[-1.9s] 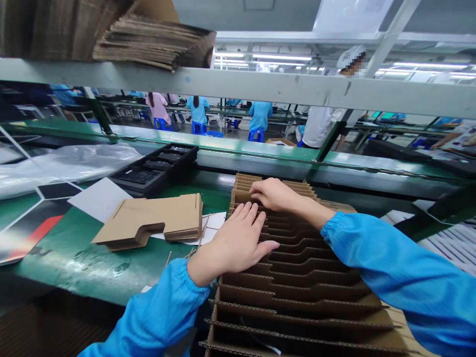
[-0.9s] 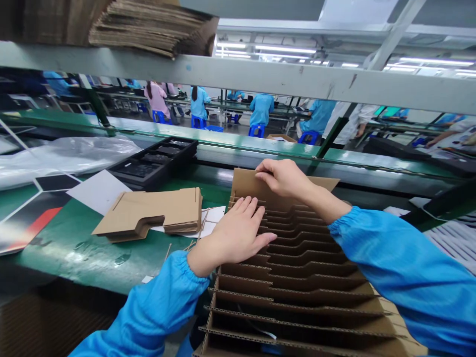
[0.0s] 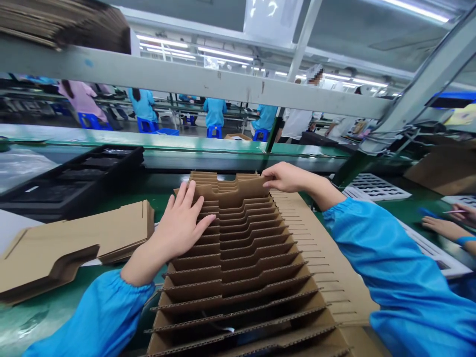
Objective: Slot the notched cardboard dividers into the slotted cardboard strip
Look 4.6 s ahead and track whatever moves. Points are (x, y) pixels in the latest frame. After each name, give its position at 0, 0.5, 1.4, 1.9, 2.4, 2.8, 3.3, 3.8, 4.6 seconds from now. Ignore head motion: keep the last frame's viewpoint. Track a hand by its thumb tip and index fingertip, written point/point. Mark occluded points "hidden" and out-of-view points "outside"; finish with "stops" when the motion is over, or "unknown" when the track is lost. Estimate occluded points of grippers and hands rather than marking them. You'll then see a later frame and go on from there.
left hand: (213, 212)/(202, 198) (212, 214)/(207, 195) (226, 222)/(216, 199) unknown
right hand: (264, 185)/(268, 187) (262, 200)/(255, 194) (214, 190)/(211, 191) (214, 179)/(212, 178) (213, 180)/(210, 180) (213, 175)/(211, 175) (225, 189)/(210, 191) (216, 178)/(210, 179) (208, 175)/(211, 177)

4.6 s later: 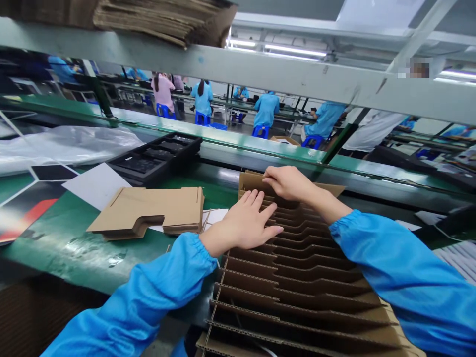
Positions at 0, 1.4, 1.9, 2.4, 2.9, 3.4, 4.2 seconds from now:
notched cardboard divider: (289, 192) (294, 189) (292, 189) (286, 195) (279, 198) (281, 199) hidden
left hand: (283, 228)/(274, 205) (282, 229)/(273, 206) (282, 228)/(274, 205) (279, 229)/(272, 207) (280, 229)/(271, 207) (275, 211)/(260, 191) (287, 221)/(273, 198)
right hand: (266, 181)/(267, 183) (275, 170)/(277, 173) (273, 174)/(274, 176) (268, 184)/(267, 185) (302, 204)/(290, 199) (290, 206)/(282, 189) (269, 188)/(266, 188)

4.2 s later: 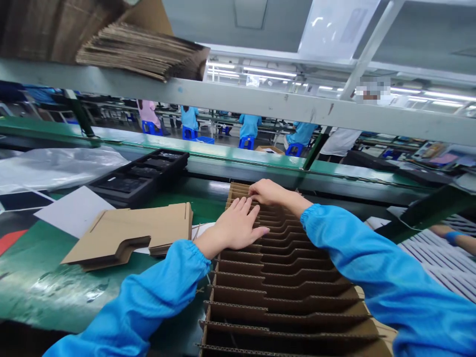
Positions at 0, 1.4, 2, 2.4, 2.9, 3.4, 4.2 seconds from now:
right hand: (254, 197)/(251, 198) (251, 188)/(250, 189) (303, 199)/(299, 197) (289, 203)/(282, 191) (269, 197)/(267, 197) (255, 195)/(252, 195) (257, 174)/(257, 176)

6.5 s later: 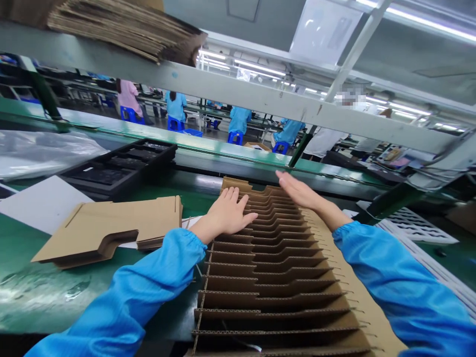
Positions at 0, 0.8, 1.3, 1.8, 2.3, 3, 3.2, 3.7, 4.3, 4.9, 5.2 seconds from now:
notched cardboard divider: hidden (254, 189) (255, 189) (254, 179) (258, 178) (255, 180) (255, 180) (253, 190) hidden hidden hidden
notched cardboard divider: hidden hidden hidden hidden hidden hidden hidden hidden (254, 186) (256, 176) (254, 174)
right hand: (276, 184)/(271, 177) (251, 184)/(246, 183) (244, 184)/(243, 184) (245, 168)/(244, 168) (248, 168)/(247, 169) (248, 170)/(246, 170) (248, 172)/(246, 172) (243, 186)/(240, 187) (245, 180)/(241, 178) (247, 169)/(249, 171) (244, 166)/(246, 168)

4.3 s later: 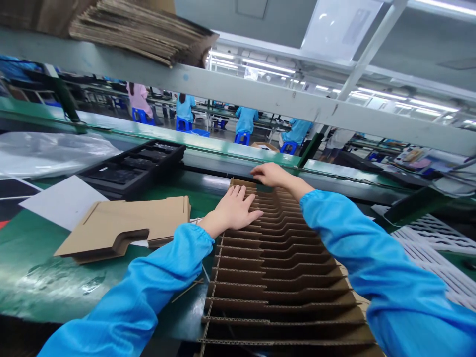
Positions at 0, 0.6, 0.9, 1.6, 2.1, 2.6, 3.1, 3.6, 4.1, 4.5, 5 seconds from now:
notched cardboard divider: (263, 188) (266, 179) (264, 177) (263, 176) (261, 181) (264, 186) (267, 188) (267, 189) (265, 196) stops
left hand: (263, 212)/(252, 196) (263, 212)/(252, 196) (263, 212)/(253, 195) (263, 212)/(252, 195) (262, 212)/(252, 195) (262, 213)/(252, 196) (262, 215)/(252, 198) (261, 217)/(252, 200) (259, 217)/(250, 200) (258, 204)/(245, 188) (199, 184)/(200, 181)
right hand: (253, 182)/(249, 179) (255, 171)/(258, 173) (253, 168)/(254, 170) (253, 165)/(254, 165) (251, 173)/(253, 174) (281, 182)/(279, 179) (287, 184)/(283, 182) (300, 185)/(297, 179) (305, 197)/(295, 190) (315, 205)/(300, 190) (298, 191)/(291, 191)

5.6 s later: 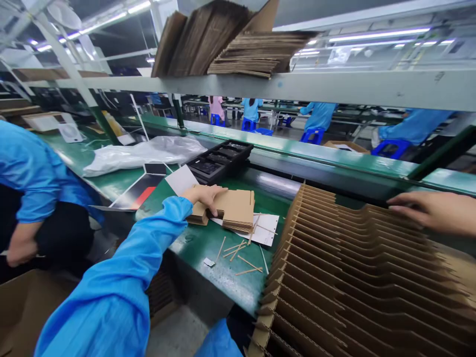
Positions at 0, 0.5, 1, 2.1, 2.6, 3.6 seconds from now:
notched cardboard divider: (223, 199) (252, 187) (361, 172) (345, 187) (345, 192) (347, 193)
left hand: (214, 216)/(225, 190) (243, 198)/(253, 177) (293, 158)/(294, 160) (304, 185)/(300, 183) (305, 181)/(307, 160) (302, 179)/(311, 167)
right hand: (385, 212)/(388, 209) (341, 194)/(324, 178) unknown

